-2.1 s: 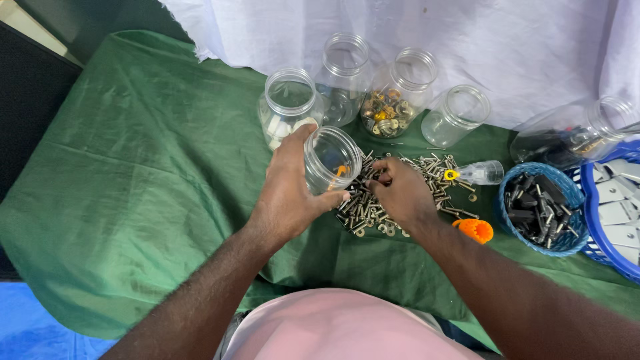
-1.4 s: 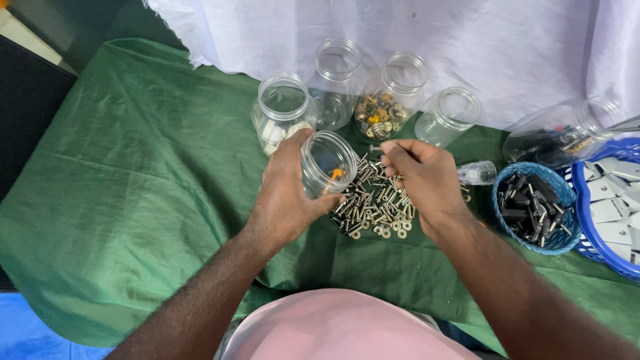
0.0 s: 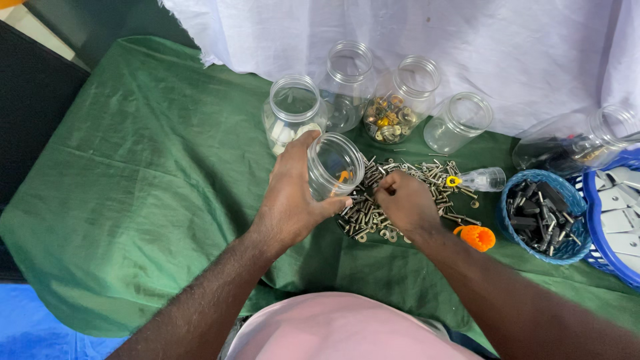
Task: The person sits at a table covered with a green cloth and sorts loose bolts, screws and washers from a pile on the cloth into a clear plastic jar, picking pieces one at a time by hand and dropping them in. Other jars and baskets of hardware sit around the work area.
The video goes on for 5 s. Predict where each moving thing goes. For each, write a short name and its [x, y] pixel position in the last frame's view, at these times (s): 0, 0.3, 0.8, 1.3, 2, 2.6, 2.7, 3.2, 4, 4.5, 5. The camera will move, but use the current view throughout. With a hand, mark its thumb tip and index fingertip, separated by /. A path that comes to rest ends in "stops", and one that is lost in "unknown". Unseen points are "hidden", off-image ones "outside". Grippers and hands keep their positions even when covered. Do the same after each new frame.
small metal screw: hidden [388, 188] [354, 151] hidden hidden hidden hidden hidden hidden hidden hidden
small metal fastener: hidden hidden hidden hidden hidden [393, 171] [397, 156] [428, 60] hidden hidden hidden
small metal screw: hidden hidden hidden hidden hidden hidden hidden hidden hidden [401, 165] [349, 155]
right hand: [377, 192]/[383, 190] [397, 191]/[394, 187] [363, 148]/[360, 147] [385, 184]/[379, 167] [373, 188]/[367, 173] [392, 178]/[397, 169] [405, 164]/[405, 159] [426, 67]/[437, 57] [393, 193]/[397, 182] [402, 165]/[403, 160] [353, 153]/[355, 149]

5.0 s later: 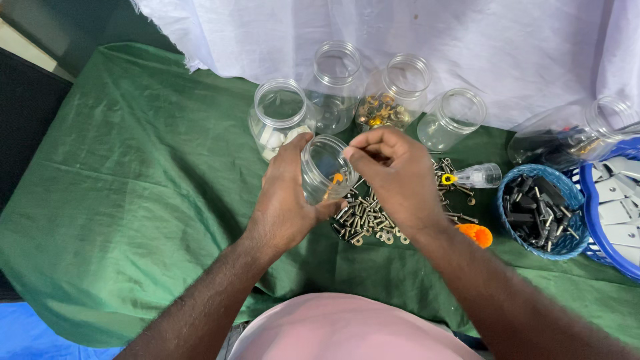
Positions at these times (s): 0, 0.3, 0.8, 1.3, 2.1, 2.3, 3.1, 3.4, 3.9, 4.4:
small metal screw: hidden hidden hidden hidden [362, 149] [337, 164] hidden hidden hidden hidden
small metal screw: hidden hidden hidden hidden hidden hidden hidden [390, 171] [346, 156] hidden
right hand: [347, 153]/[349, 149] [341, 161]/[346, 149] [399, 178]/[401, 166] [386, 178]/[392, 167] [372, 152]/[374, 141] [347, 170]/[347, 156] [390, 180]/[397, 175] [392, 180]/[399, 180] [353, 151]/[352, 146] [389, 186]/[381, 170]

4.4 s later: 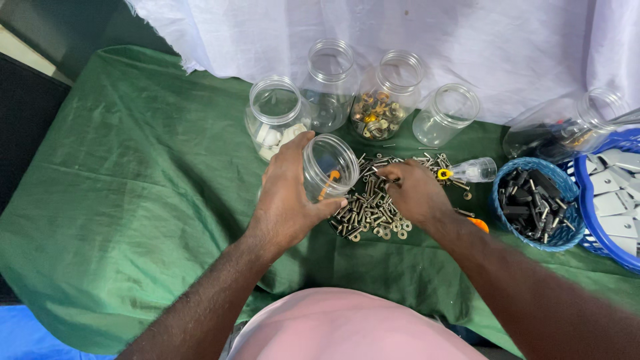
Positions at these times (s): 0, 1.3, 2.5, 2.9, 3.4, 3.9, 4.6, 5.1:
right hand: [388, 186]/[380, 171] [396, 163]/[399, 159] [395, 201]/[397, 192] [385, 200]/[394, 196] [382, 152]/[378, 144] [371, 148]/[367, 142] [384, 193]/[389, 188] [387, 205]/[393, 193]

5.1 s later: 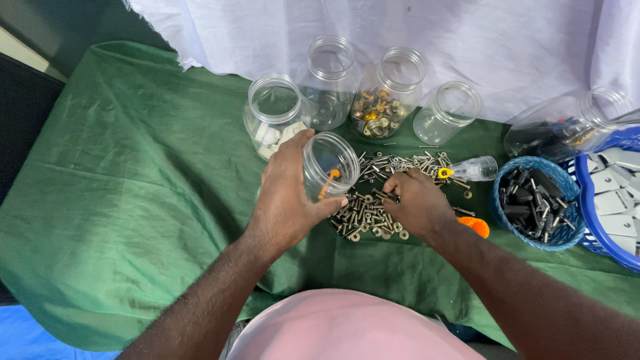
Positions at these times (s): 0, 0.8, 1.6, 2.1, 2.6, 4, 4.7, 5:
long metal bolt: [381, 194] [358, 152] hidden hidden hidden hidden hidden hidden
right hand: [385, 203]/[390, 191] [369, 161]/[373, 153] [398, 196]/[405, 186] [397, 213]/[403, 200] [401, 194]/[403, 190] [386, 206]/[388, 197] [405, 188]/[408, 176] [410, 163]/[404, 154]

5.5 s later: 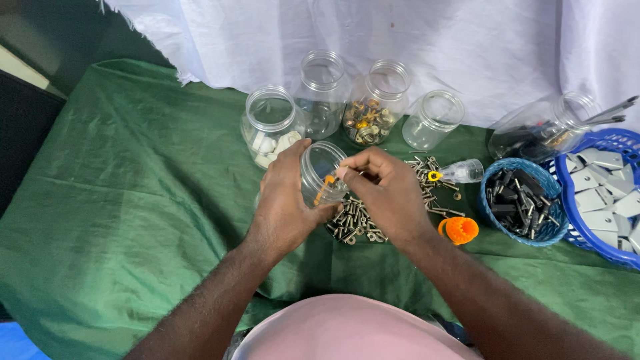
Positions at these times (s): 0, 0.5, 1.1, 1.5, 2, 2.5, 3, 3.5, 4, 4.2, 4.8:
clear plastic jar with orange piece inside: [323, 175] [326, 177] [331, 175] [330, 181] [326, 183] [326, 183] [329, 184] [336, 186] [331, 182] stops
left hand: [335, 209]/[304, 141] [336, 211]/[306, 143] [353, 205]/[312, 145] [348, 212]/[308, 151] [338, 214]/[305, 152] [339, 214]/[305, 153] [343, 216]/[309, 154] [347, 217]/[319, 155] [343, 213]/[312, 153] stops
right hand: [341, 173]/[340, 167] [371, 170]/[363, 162] [417, 207]/[418, 203] [413, 178]/[414, 175] [361, 166]/[363, 168] [395, 180]/[394, 177] [395, 203]/[390, 188] [400, 197]/[402, 193] [404, 187]/[390, 173] [401, 195]/[396, 189] [408, 174]/[396, 167]

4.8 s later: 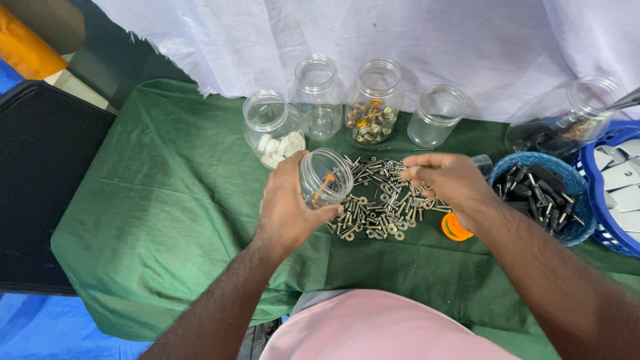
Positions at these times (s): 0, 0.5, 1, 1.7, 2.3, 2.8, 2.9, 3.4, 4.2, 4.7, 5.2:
clear plastic jar with orange piece inside: [323, 180] [324, 179] [321, 178] [323, 179] [325, 178] [329, 179] [328, 181] [329, 180] [333, 180] [342, 184] [340, 185]
left hand: [336, 210]/[306, 152] [337, 212]/[305, 152] [336, 208]/[300, 148] [336, 209]/[306, 151] [339, 209]/[305, 149] [340, 212]/[310, 150] [340, 212]/[311, 153] [341, 211]/[312, 152] [343, 213]/[314, 151] [351, 212]/[329, 154] [349, 215]/[330, 154]
right hand: [416, 171]/[405, 164] [346, 155]/[351, 148] [386, 170]/[386, 161] [400, 194]/[404, 193] [392, 165]/[394, 165] [370, 178]/[371, 176] [388, 178]/[391, 175] [412, 196]/[425, 190] [415, 199]/[418, 193] [396, 164]/[393, 157] [354, 187]/[356, 182]

